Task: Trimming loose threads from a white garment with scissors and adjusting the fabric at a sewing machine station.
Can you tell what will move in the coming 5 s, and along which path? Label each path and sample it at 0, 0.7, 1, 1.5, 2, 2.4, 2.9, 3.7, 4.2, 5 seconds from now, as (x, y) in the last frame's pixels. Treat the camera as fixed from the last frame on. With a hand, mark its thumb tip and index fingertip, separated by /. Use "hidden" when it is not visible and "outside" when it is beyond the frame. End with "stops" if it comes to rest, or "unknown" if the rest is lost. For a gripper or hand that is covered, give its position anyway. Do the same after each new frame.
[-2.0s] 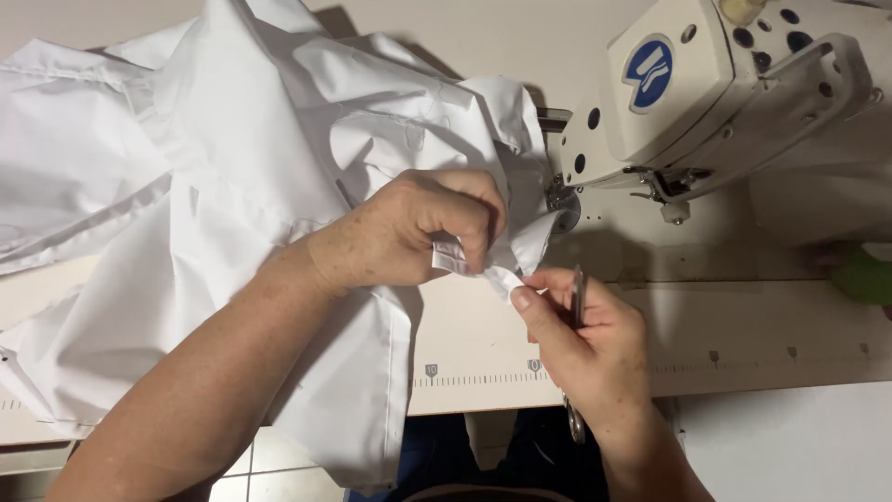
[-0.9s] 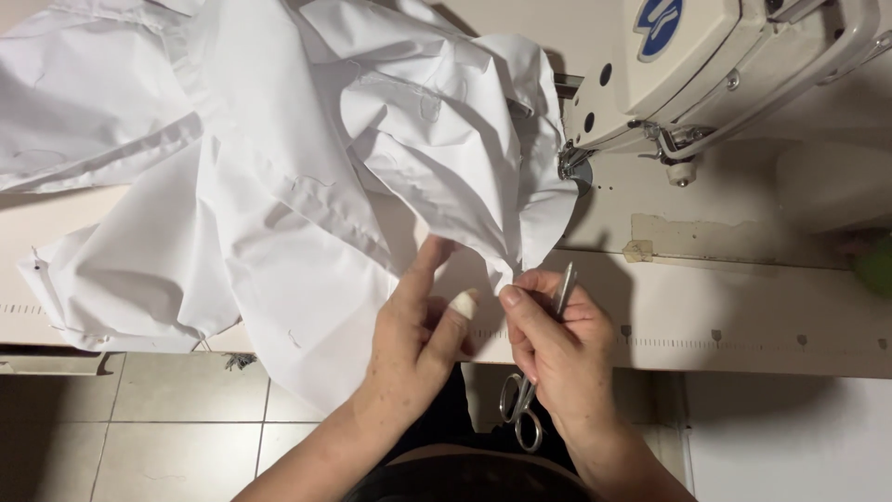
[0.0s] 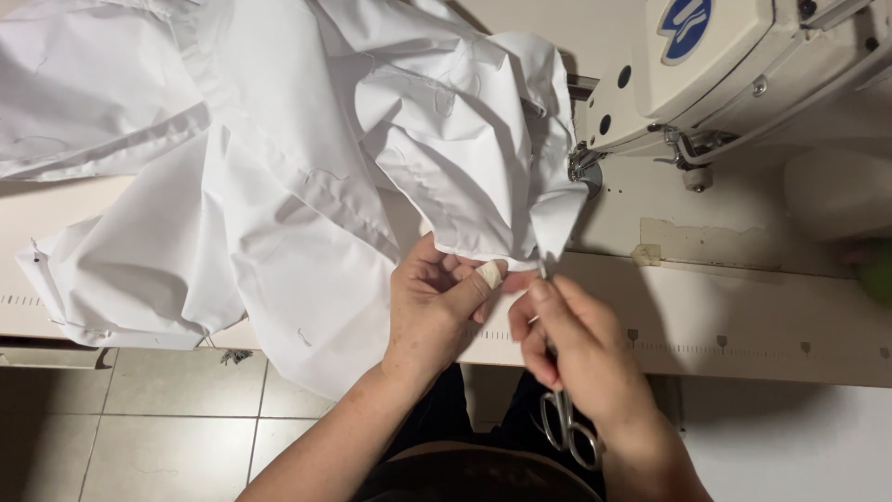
metal scissors: (557, 374) (542, 363) (544, 365) (544, 363) (546, 363) (545, 363) (555, 383) (543, 361) (539, 359) (563, 357)
left hand: (501, 269)/(479, 264) (503, 270)/(462, 281) (503, 272)/(476, 276) (499, 272)/(472, 279) (501, 274)/(471, 280) (501, 272)/(469, 279) (497, 274)/(473, 275) (495, 272)/(473, 274) (494, 273)/(466, 273) (491, 271)/(463, 248)
right hand: (539, 288)/(501, 292) (511, 296)/(496, 317) (512, 297)/(495, 319) (508, 294)/(493, 319) (509, 294)/(496, 322) (508, 294)/(495, 323) (526, 332)/(507, 361) (514, 290)/(497, 314) (513, 288)/(496, 314) (533, 340)/(526, 376)

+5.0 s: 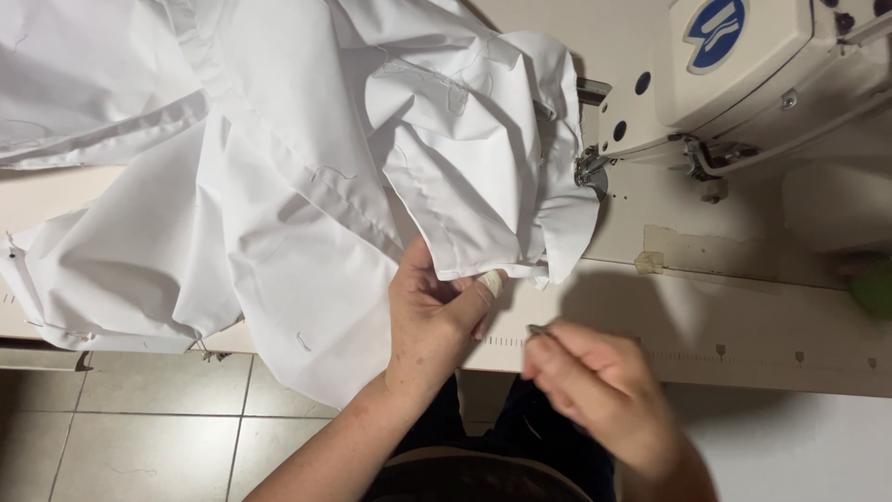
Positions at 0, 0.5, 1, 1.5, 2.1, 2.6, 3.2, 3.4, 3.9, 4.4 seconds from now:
white garment: (309, 151) (310, 146) (317, 140) (356, 130) (354, 138) (330, 140) (332, 136) (324, 130) (332, 103) (316, 106)
metal scissors: (564, 363) (741, 303) (749, 300) stops
left hand: (498, 275)/(470, 251) (501, 275)/(472, 270) (541, 319)/(447, 254) (573, 218)/(575, 216) (585, 281)/(570, 246) (503, 233)/(523, 213) (559, 235)/(558, 222) (570, 244)/(558, 218) (544, 194)/(546, 193) (514, 190)/(519, 197)
right hand: (538, 347)/(530, 383) (690, 259)/(722, 223) (576, 214)/(564, 210) (569, 230)/(594, 226) (547, 258)/(571, 229) (561, 233)/(567, 204) (578, 209)/(589, 176) (584, 206)/(612, 192) (592, 174)/(573, 163) (574, 186)/(577, 184)

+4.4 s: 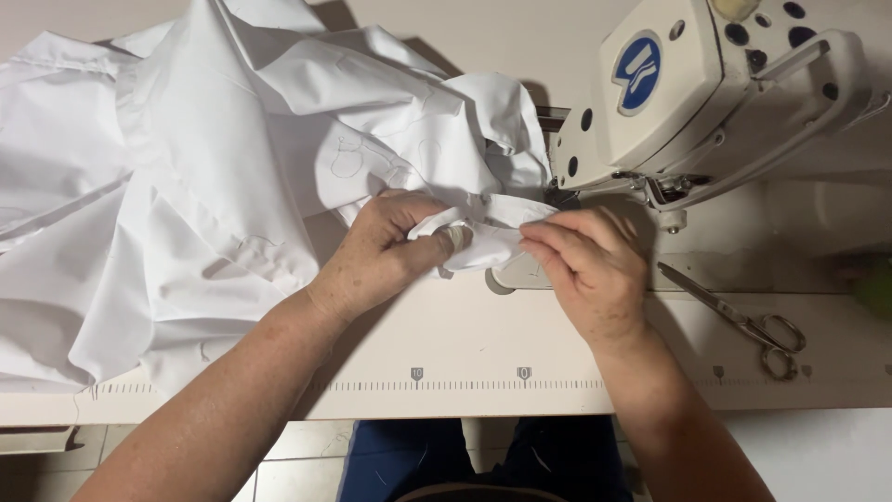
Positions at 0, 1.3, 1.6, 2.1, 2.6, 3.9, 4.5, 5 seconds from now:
white garment: (251, 187) (239, 187) (234, 186) (232, 186) (234, 188) (248, 179) (240, 180) (230, 185)
left hand: (459, 243)/(466, 249) (449, 254)/(468, 250) (454, 260)/(479, 247) (452, 263)/(476, 245) (455, 264)/(480, 249) (467, 241)/(459, 259) (464, 231)/(457, 247) (459, 239)/(462, 238)
right hand: (523, 231)/(526, 228) (500, 247)/(501, 243) (474, 240)/(479, 236) (489, 351)/(490, 335) (483, 252)/(485, 251) (500, 375)/(488, 343) (497, 344)/(501, 321) (502, 239)/(502, 235)

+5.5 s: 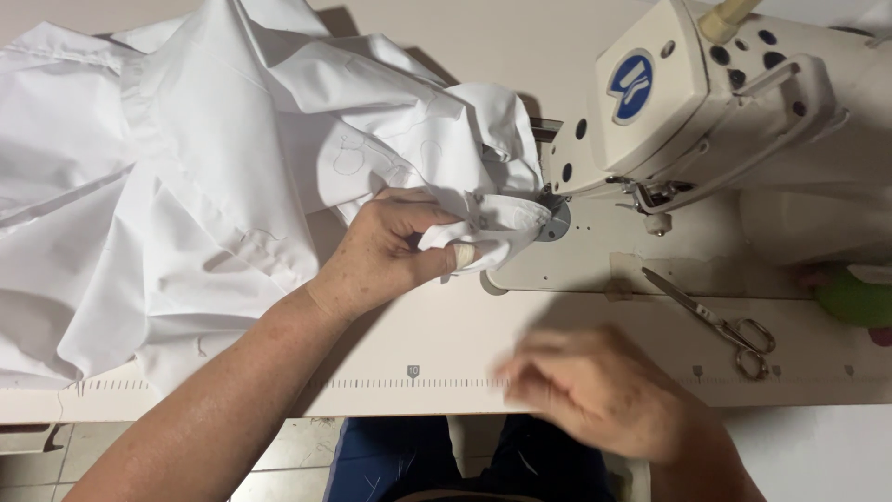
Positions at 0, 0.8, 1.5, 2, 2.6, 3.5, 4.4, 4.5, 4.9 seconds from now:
white garment: (248, 181) (263, 172) (285, 166) (284, 169) stops
left hand: (479, 251)/(479, 236) (490, 261)/(480, 243) (497, 262)/(501, 239) (479, 258)/(483, 227) (481, 256)/(483, 238) (494, 255)/(491, 228) (482, 222)/(475, 213) (483, 227)/(477, 214) (483, 235)/(476, 219)
right hand: (504, 382)/(503, 390) (499, 213)/(500, 204) (509, 231)/(507, 241) (504, 251)/(508, 233) (505, 240)/(503, 238) (501, 238)/(498, 233) (516, 228)/(515, 216) (513, 227)/(513, 216) (526, 228)/(526, 225)

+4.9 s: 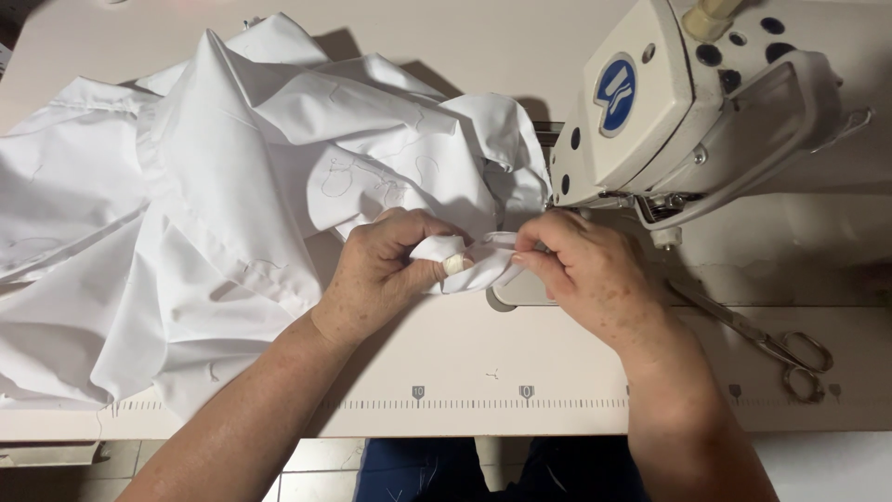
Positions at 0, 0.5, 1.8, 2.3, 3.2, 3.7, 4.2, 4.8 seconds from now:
white garment: (254, 209) (249, 218) (321, 222) (339, 207) (325, 209) (329, 189) (346, 184) (351, 184)
left hand: (464, 263)/(460, 244) (482, 272)/(468, 256) (540, 385)/(554, 297) (552, 323)/(557, 277) (548, 268)/(557, 248) (551, 274)/(549, 254) (545, 284)/(561, 268) (549, 286)/(554, 270)
right hand: (520, 248)/(518, 246) (535, 254)/(526, 248) (558, 340)/(551, 335) (560, 327)/(554, 321) (562, 296)/(551, 292) (565, 287)/(556, 292) (568, 298)/(556, 296) (571, 306)/(564, 313)

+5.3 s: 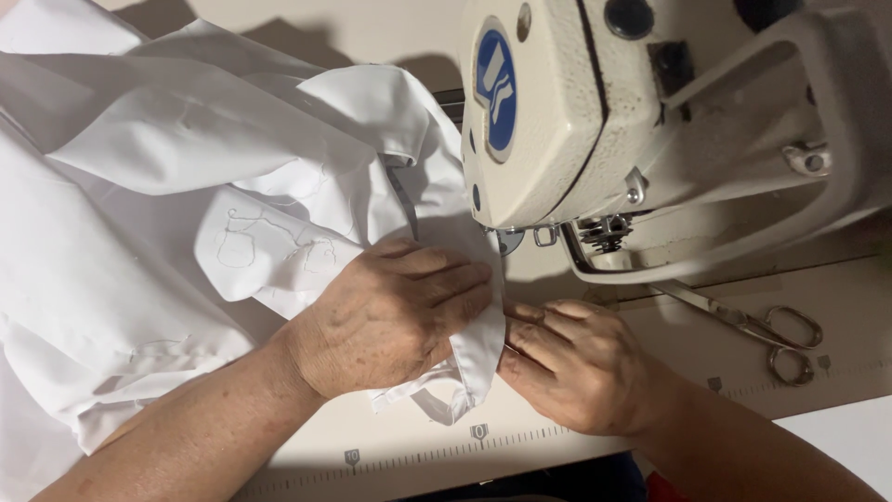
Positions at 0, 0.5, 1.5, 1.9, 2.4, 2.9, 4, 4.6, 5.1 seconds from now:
white garment: (174, 244) (168, 248) (171, 241) (174, 241) (179, 240) (176, 241) (158, 247) (141, 252) (148, 259)
left hand: (470, 326)/(491, 289) (468, 323)/(488, 282) (472, 306)/(493, 265) (462, 281)/(484, 264) (459, 294)/(490, 272) (464, 299)/(492, 271) (468, 291)/(489, 248) (468, 305)/(447, 264) (380, 312)/(404, 319)
right hand: (501, 352)/(502, 354) (499, 340)/(489, 337) (506, 333)/(489, 330) (503, 338)/(496, 330) (504, 341)/(482, 337) (502, 337)/(484, 336) (508, 309)/(492, 308) (499, 295)/(507, 305) (504, 300)/(494, 290)

